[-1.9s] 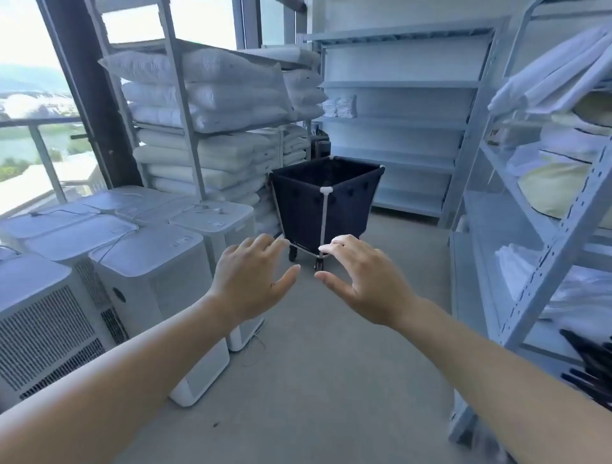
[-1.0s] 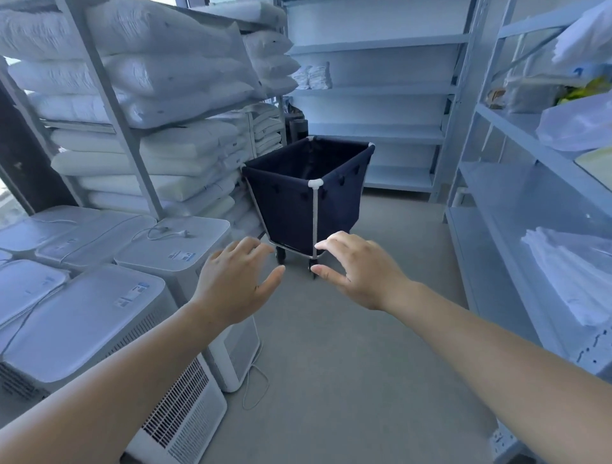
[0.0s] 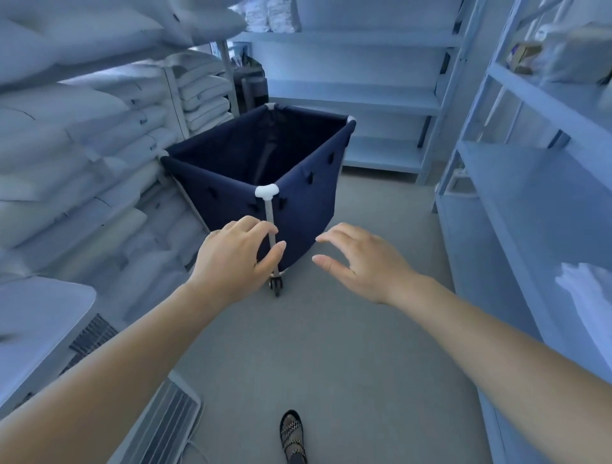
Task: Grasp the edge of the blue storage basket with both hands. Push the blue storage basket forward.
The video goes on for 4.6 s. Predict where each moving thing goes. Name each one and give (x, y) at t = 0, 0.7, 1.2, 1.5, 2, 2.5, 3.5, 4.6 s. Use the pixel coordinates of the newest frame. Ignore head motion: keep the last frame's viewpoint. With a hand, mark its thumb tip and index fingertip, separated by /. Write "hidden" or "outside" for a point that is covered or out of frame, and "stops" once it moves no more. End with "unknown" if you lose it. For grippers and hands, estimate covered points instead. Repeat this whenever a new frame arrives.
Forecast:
left hand: (280, 241)/(273, 231) (320, 137)/(317, 135) (343, 112)/(339, 112) (334, 117)/(331, 116) (332, 116)/(330, 114) (332, 125)/(326, 125) (326, 146)/(318, 146) (310, 163)/(304, 159)
right hand: (315, 255)/(318, 239) (337, 138)/(341, 138) (353, 112)/(355, 111) (348, 115)/(349, 113) (341, 116)/(342, 115) (340, 122)/(337, 120) (335, 137)/(326, 138) (323, 151)/(317, 152)

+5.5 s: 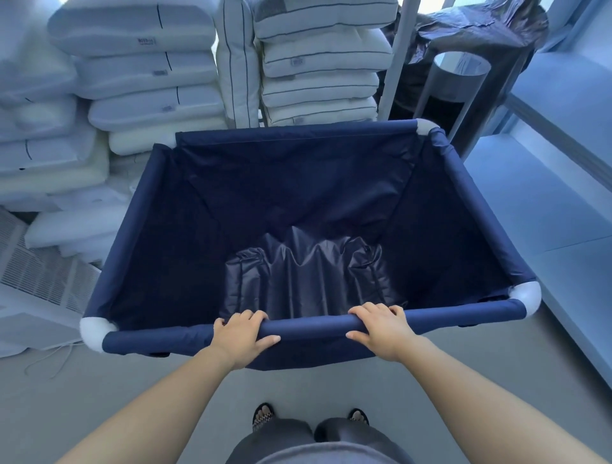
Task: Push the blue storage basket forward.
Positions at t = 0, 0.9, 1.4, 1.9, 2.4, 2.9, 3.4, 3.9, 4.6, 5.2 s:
navy blue fabric wheeled basket: (303, 237) (316, 242) (310, 243) (288, 251) (274, 258) (256, 271) (262, 268) (269, 266) (301, 237) (297, 245)
left hand: (277, 332)/(266, 319) (349, 340)/(339, 324) (333, 345)/(333, 328) (310, 360)/(315, 340) (295, 373)/(302, 350) (300, 384)/(302, 348) (374, 361)/(366, 329) (441, 335)/(429, 312) (482, 238)/(471, 224) (469, 217)/(448, 197)
right hand: (347, 329)/(350, 312) (391, 334)/(398, 321) (385, 338)/(394, 326) (364, 348)/(374, 333) (353, 355)/(359, 334) (362, 367)/(371, 339) (414, 348)/(412, 325) (480, 321)/(473, 300) (514, 252)/(508, 233) (512, 206)/(499, 193)

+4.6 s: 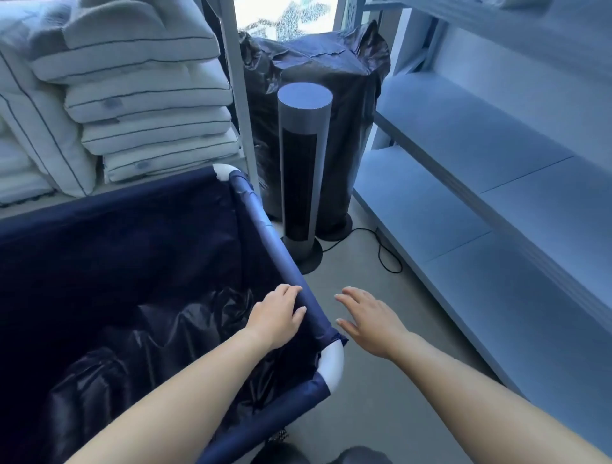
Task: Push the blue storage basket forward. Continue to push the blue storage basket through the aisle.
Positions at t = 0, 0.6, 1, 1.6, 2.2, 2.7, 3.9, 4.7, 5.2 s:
navy blue fabric wheeled basket: (134, 316) (161, 301) (192, 302) (177, 277) (182, 267) (182, 248) (182, 251) (124, 294) (91, 317)
left hand: (303, 305)/(299, 286) (303, 273)/(283, 251) (303, 270)/(277, 246) (278, 235)/(254, 222) (278, 241)/(266, 253) (287, 256)/(270, 266) (296, 252)/(292, 271) (261, 264)/(256, 286) (240, 273)/(236, 292)
right hand: (337, 317)/(336, 291) (342, 257)/(334, 240) (350, 233)/(338, 221) (311, 201)/(299, 193) (268, 210)/(248, 210) (274, 218)/(249, 222) (274, 220)/(260, 226) (237, 234)/(222, 234) (219, 247)/(207, 246)

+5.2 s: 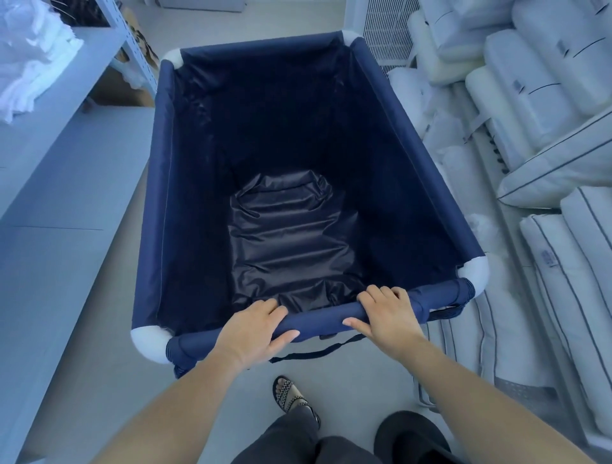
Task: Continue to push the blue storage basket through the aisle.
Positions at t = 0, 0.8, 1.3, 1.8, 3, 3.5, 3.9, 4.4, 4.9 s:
navy blue fabric wheeled basket: (290, 187) (268, 163) (267, 143) (275, 125) (258, 81) (241, 59) (234, 47) (226, 32) (219, 16)
left hand: (295, 328)/(282, 317) (289, 290)/(276, 280) (285, 268)/(273, 258) (282, 243)/(272, 235) (270, 185)/(261, 180) (261, 146)/(246, 151) (253, 131)/(238, 138) (242, 106)/(228, 118) (229, 95)/(217, 96)
right hand: (345, 317)/(363, 305) (335, 272)/(350, 262) (330, 250)/(340, 240) (341, 225)/(350, 216) (318, 160)/(327, 155) (303, 132)/(314, 130) (292, 116)/(301, 115) (284, 107)/(293, 96) (269, 88)/(279, 77)

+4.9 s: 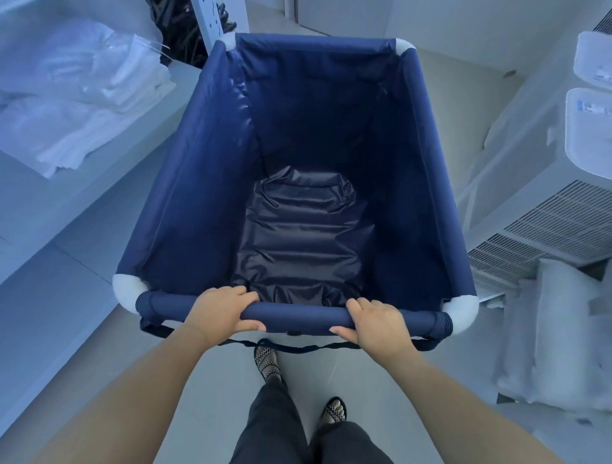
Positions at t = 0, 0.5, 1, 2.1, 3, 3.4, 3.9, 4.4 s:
navy blue fabric wheeled basket: (306, 185) (313, 139) (316, 116) (357, 60) (360, 27) (364, 13) outside outside
left hand: (265, 323)/(252, 301) (271, 252)/(257, 243) (276, 212)/(266, 209) (306, 141)/(293, 135) (321, 104)/(315, 97) (326, 85)/(321, 79) (337, 60)/(329, 58) (349, 42)/(342, 39)
right hand: (333, 333)/(359, 322) (326, 258)/(347, 256) (324, 223)/(345, 227) (348, 145)/(364, 151) (362, 103)/(378, 110) (367, 86)/(382, 93) (372, 62)/(384, 72) (380, 46)/(393, 53)

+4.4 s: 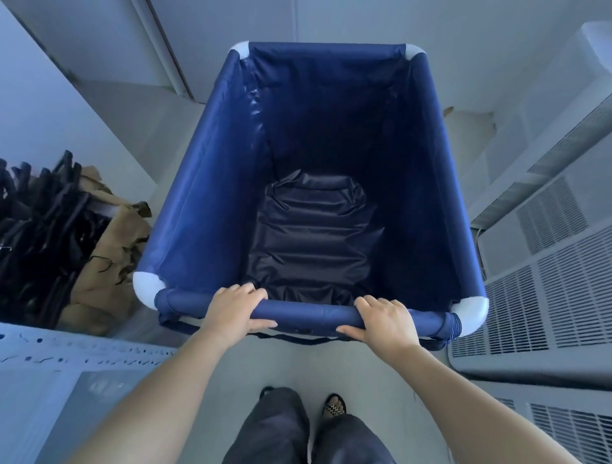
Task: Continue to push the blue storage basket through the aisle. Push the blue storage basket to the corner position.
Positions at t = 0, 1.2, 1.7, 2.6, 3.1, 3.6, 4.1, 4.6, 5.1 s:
navy blue fabric wheeled basket: (318, 187) (319, 104) (335, 70) (350, 30) (360, 15) (376, 6) (393, 2) outside outside
left hand: (277, 320)/(261, 301) (273, 203)/(267, 192) (286, 152)/(280, 147) (302, 98)/(300, 96) (311, 77)/(311, 76) (320, 64)/(321, 63) (330, 54)/(338, 51) (340, 45)/(346, 43) (336, 43)/(347, 40)
right hand: (339, 325)/(362, 313) (310, 206)/(328, 203) (317, 156)/(332, 157) (331, 105)/(346, 108) (336, 82)/(351, 86) (352, 73)/(364, 78) (360, 61)/(372, 67) (367, 52)/(380, 57) (366, 51)/(380, 55)

